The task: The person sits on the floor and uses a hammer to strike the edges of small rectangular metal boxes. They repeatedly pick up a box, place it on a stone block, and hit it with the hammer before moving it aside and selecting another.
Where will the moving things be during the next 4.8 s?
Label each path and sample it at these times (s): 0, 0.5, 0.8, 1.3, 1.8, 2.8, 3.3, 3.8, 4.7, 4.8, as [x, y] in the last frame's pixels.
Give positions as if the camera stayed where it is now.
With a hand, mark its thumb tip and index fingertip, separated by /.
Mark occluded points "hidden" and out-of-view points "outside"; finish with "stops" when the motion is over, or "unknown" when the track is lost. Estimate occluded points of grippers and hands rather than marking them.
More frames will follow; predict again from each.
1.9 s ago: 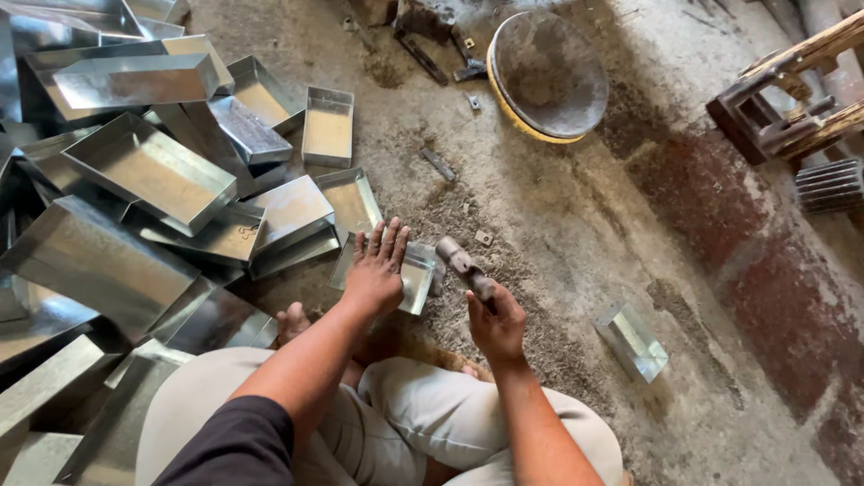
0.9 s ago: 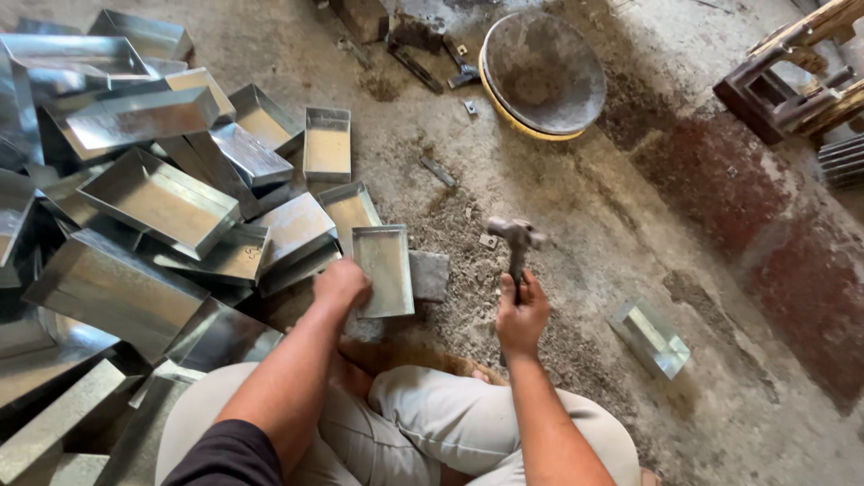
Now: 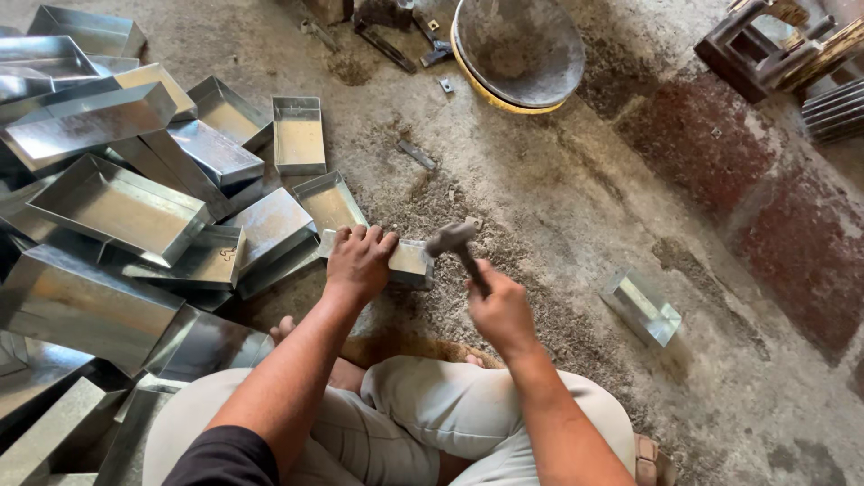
ball-peen hammer: [463, 257] [511, 247] [572, 234] [485, 247] [462, 270] [455, 284] [498, 259] [448, 257] [438, 266] [425, 261]
rectangular sheet-metal box: [378, 258] [381, 260] [372, 256] [366, 257] [381, 271] [380, 262] [365, 288] [354, 287] [640, 309] [640, 309]
left hand: [381, 253]/[390, 242] [381, 257]/[387, 247] [377, 254]/[384, 245] [375, 256]/[381, 246] [382, 261]/[373, 225] [374, 297]/[373, 224] [372, 293]/[353, 243] [364, 283]/[342, 253] [714, 338]/[784, 262] [619, 321]/[654, 255]
right hand: [479, 276]/[479, 253] [491, 270]/[482, 279] [535, 258]/[536, 254] [470, 276]/[477, 256] [466, 290]/[477, 267] [459, 296]/[456, 275] [495, 276]/[497, 266] [450, 287]/[452, 272] [407, 306]/[413, 297] [410, 309]/[418, 298]

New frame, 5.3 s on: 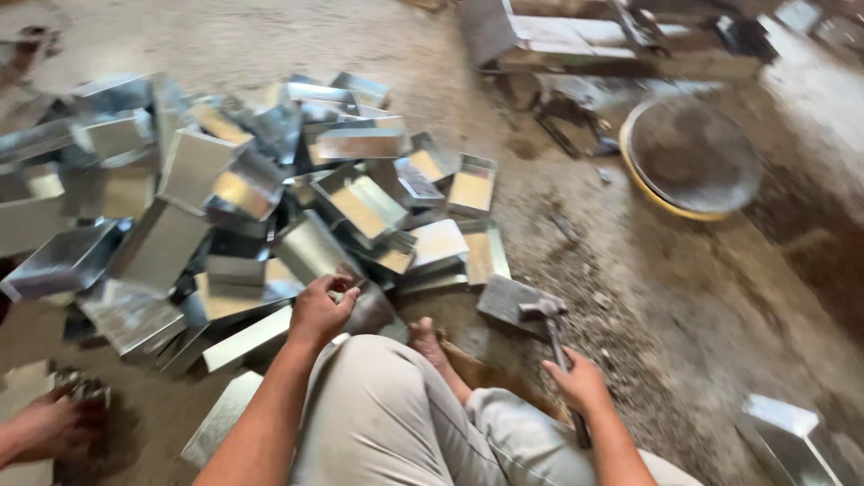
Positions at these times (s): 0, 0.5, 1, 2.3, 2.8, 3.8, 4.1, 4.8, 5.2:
ball-peen hammer: [553, 337] [557, 333] [608, 293] [546, 317] [828, 363] [561, 303] [675, 287] [644, 285] [543, 284]
rectangular sheet-metal box: [313, 252] [301, 240] [490, 281] [487, 265] [504, 257] [504, 254] [470, 289] [462, 283] [460, 284]
left hand: [355, 290]/[346, 284] [347, 235]/[341, 239] [476, 290]/[477, 293] [481, 313]/[484, 251] [500, 311]/[487, 244] [507, 307]/[497, 241] [477, 303]/[468, 268] [466, 293]/[452, 269] [465, 292]/[452, 269]
right hand: [544, 363]/[563, 347] [552, 368]/[555, 367] [583, 341]/[591, 333] [550, 337]/[558, 336] [727, 370]/[757, 347] [568, 333]/[576, 318] [659, 332]/[674, 309] [625, 334]/[628, 316] [546, 319]/[549, 308]

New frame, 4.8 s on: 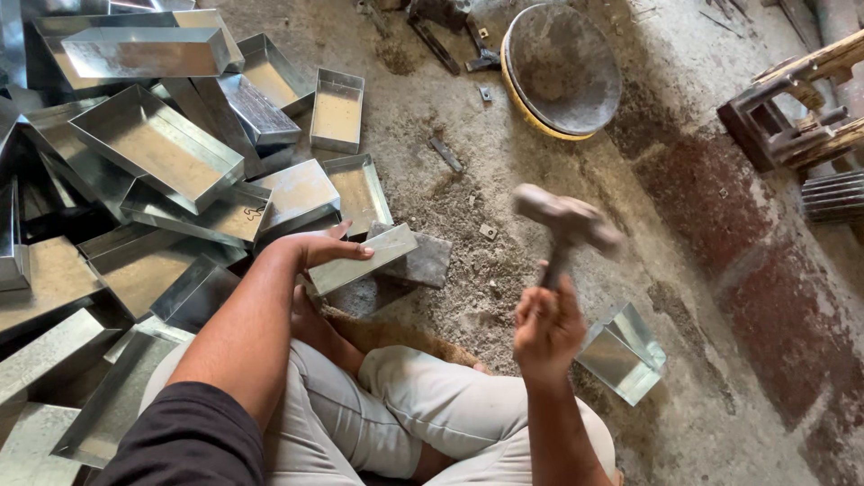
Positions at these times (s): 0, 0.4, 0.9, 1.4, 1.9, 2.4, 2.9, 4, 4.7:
ball-peen hammer: [563, 243] [455, 246] [467, 266] [471, 265] [551, 221] [435, 219] [439, 223] [486, 295] [429, 287]
rectangular sheet-metal box: [362, 259] [358, 259] [387, 252] [388, 262] [425, 240] [433, 244] [429, 247] [378, 227] [378, 226]
left hand: [367, 258]/[344, 223] [365, 257]/[345, 224] [389, 289]/[373, 219] [379, 235]/[391, 230] [396, 240]/[401, 218] [410, 252]/[408, 214] [407, 252]/[407, 222] [350, 229]/[355, 216] [352, 225]/[353, 196]
right hand: [546, 299]/[546, 275] [462, 288]/[464, 271] [474, 289]/[473, 290] [476, 291]/[475, 300] [547, 279]/[551, 266] [465, 253]/[469, 222] [466, 266]/[466, 240] [480, 321]/[494, 309] [440, 308]/[443, 289]

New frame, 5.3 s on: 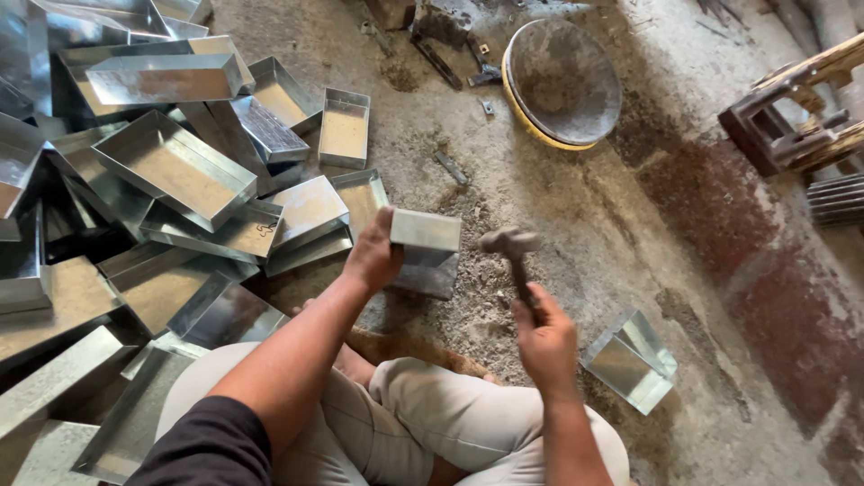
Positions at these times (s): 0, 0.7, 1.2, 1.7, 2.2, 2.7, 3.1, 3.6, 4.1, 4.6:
ball-peen hammer: [517, 267] [459, 224] [517, 234] [523, 274] [477, 281] [528, 294] [537, 289] [488, 280] [812, 374] [509, 284]
rectangular sheet-metal box: [423, 247] [442, 251] [442, 259] [395, 252] [402, 258] [401, 260] [403, 272] [396, 275] [422, 238] [428, 237]
left hand: [395, 231]/[398, 217] [416, 252]/[421, 224] [421, 245]/[430, 229] [413, 259]/[419, 254] [422, 271]/[413, 220] [396, 297]/[414, 224] [408, 298]/[401, 222] [411, 268]/[378, 228] [427, 284]/[405, 200] [427, 276]/[413, 198]
right hand: [517, 306]/[524, 287] [470, 270]/[480, 238] [502, 277]/[507, 263] [514, 295]/[516, 284] [482, 302]/[485, 288] [512, 303]/[519, 290] [530, 312]/[536, 307] [492, 299]/[497, 284] [741, 369]/[757, 366] [516, 316]/[529, 284]

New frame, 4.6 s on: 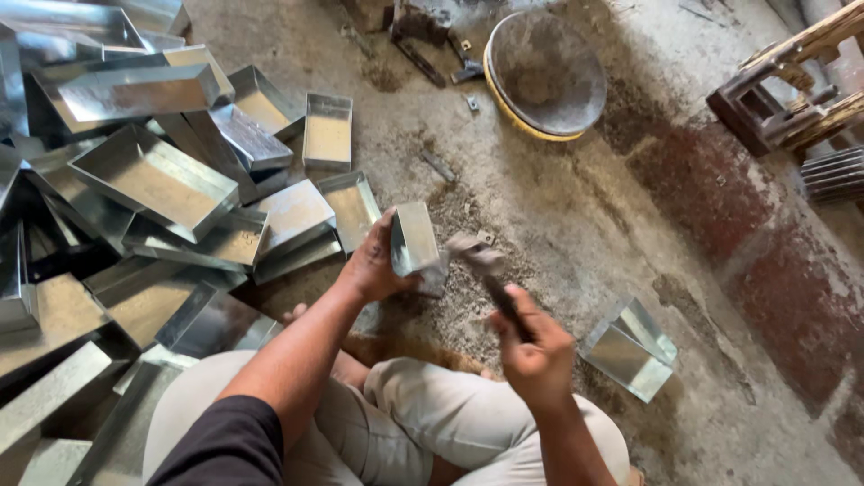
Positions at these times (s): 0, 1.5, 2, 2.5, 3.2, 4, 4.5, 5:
ball-peen hammer: [493, 283] [466, 269] [477, 269] [479, 273] [500, 261] [454, 278] [434, 291] [416, 265]
rectangular sheet-metal box: [413, 239] [372, 277] [380, 261] [379, 260] [385, 261] [382, 249] [388, 253] [603, 289]
left hand: [415, 279]/[395, 201] [386, 284]/[369, 231] [418, 276]/[388, 220] [423, 279]/[385, 226] [364, 272]/[354, 258] [354, 254]/[355, 239] [370, 258]/[361, 257] [591, 296]/[555, 301]
right hand: [502, 315]/[512, 281] [464, 294]/[473, 276] [478, 296]/[487, 277] [482, 297]/[488, 280] [494, 282]/[506, 267] [456, 309]/[457, 300] [430, 325]/[443, 309] [401, 331]/[405, 300]

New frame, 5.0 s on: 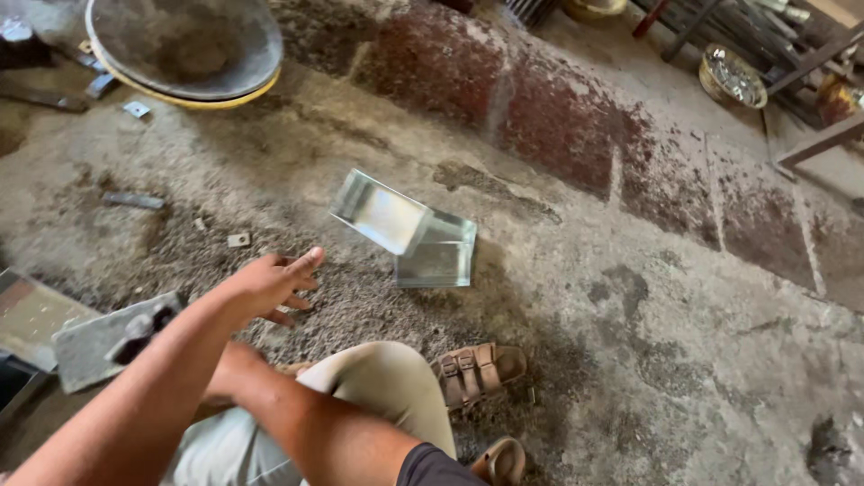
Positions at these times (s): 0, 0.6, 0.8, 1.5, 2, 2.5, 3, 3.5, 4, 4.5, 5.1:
ball-peen hammer: [151, 332] [173, 357] [210, 340] [241, 322] [228, 335] [184, 344] [189, 306] [146, 339] [143, 353] [324, 375] [148, 340]
rectangular sheet-metal box: [381, 212] [455, 190] stops
rectangular sheet-metal box: outside outside outside outside outside outside [26, 397] [17, 382] [14, 386] [58, 399] [45, 402]
left hand: [319, 248]/[312, 267] outside [35, 415]/[51, 411] [139, 435]/[145, 419] outside outside [115, 413]/[35, 343] [67, 414]/[8, 335] [70, 413]/[9, 336] [45, 396]/[35, 364] [42, 394]/[32, 356]
right hand: [181, 409]/[172, 372] [219, 388]/[211, 350] [261, 361]/[254, 319] [291, 357]/[294, 326] [283, 369]/[290, 352] [225, 379]/[233, 380] [205, 369]/[209, 359] [159, 379]/[180, 365] [172, 379]/[185, 364] [243, 412]/[245, 361] [181, 374]/[198, 364]

